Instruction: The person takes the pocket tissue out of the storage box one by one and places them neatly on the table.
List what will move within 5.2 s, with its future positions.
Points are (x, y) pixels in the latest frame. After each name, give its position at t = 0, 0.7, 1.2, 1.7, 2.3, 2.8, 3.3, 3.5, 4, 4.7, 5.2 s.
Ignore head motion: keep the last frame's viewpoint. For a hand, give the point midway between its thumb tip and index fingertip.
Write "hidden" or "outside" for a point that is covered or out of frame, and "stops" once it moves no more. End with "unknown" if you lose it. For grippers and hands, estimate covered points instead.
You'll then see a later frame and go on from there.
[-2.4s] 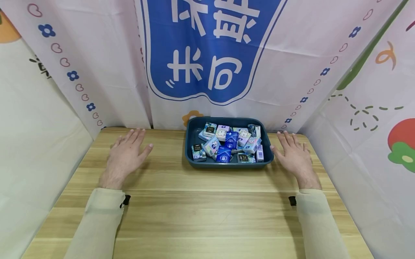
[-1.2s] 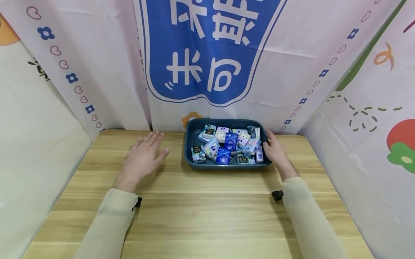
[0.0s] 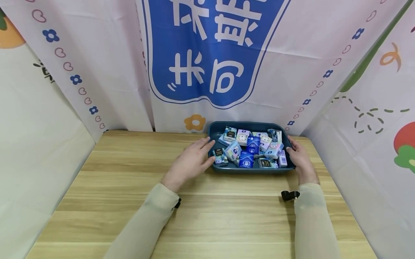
pastel blue tissue pack: (233, 150) (234, 150) (235, 149) (236, 149) (228, 144) (213, 137) (185, 133) (176, 133) (155, 135) (141, 142) (137, 143)
left hand: (209, 150) (228, 147) (229, 144) (230, 147) (221, 139) (203, 132) (174, 129) (165, 129) (144, 130) (129, 136) (126, 138)

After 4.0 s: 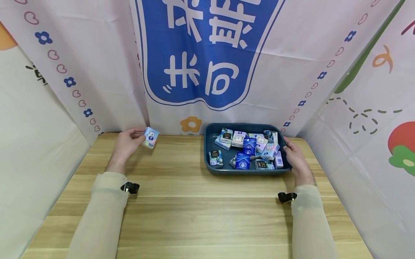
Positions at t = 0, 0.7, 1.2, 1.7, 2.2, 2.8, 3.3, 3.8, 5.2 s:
pastel blue tissue pack: (150, 137) (136, 144) (133, 145) stops
left hand: (139, 132) (125, 139) (121, 141) (121, 139) (133, 136) (161, 132) (186, 134) (208, 140) (238, 158)

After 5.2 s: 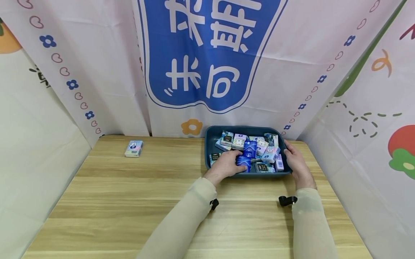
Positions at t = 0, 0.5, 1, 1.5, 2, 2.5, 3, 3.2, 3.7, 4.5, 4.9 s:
dark blue tissue pack: (244, 163) (245, 163) (241, 160) (225, 148) (208, 141) (189, 140) (173, 143) (168, 144) (157, 145) (151, 148) (150, 149)
left hand: (239, 160) (239, 159) (233, 153) (218, 142) (200, 135) (182, 133) (167, 135) (162, 136) (151, 137) (143, 138) (150, 141)

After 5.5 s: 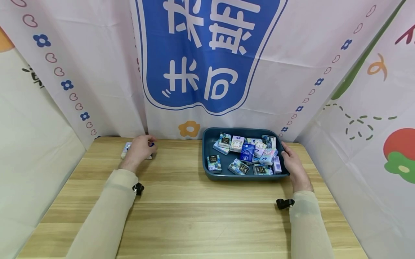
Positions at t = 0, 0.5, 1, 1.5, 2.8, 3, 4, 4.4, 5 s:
dark blue tissue pack: (247, 153) (247, 153) (247, 153) (247, 153) (250, 152) (251, 152) (246, 151) (239, 146) (218, 140)
left hand: (152, 143) (175, 142) (199, 147) (219, 154) (246, 152) (246, 152) (240, 145) (232, 140) (209, 133)

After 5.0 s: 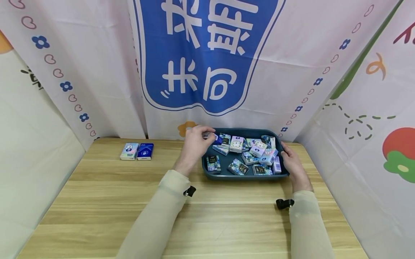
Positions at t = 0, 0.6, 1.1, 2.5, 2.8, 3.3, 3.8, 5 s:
dark blue tissue pack: (217, 140) (193, 139) (179, 143) (165, 145) (164, 147) (163, 148) (166, 147) (160, 151)
left hand: (208, 133) (186, 132) (172, 135) (163, 145) (162, 148) (161, 149) (165, 145) (216, 153)

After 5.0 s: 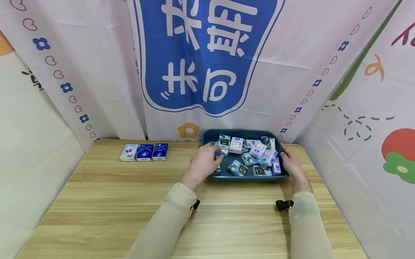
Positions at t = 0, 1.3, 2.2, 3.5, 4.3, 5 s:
teal tissue pack with black label: (238, 169) (240, 169) (235, 162) (199, 141) (183, 147) (181, 152)
left hand: (216, 154) (237, 171) (230, 161) (195, 140) (180, 145) (179, 152)

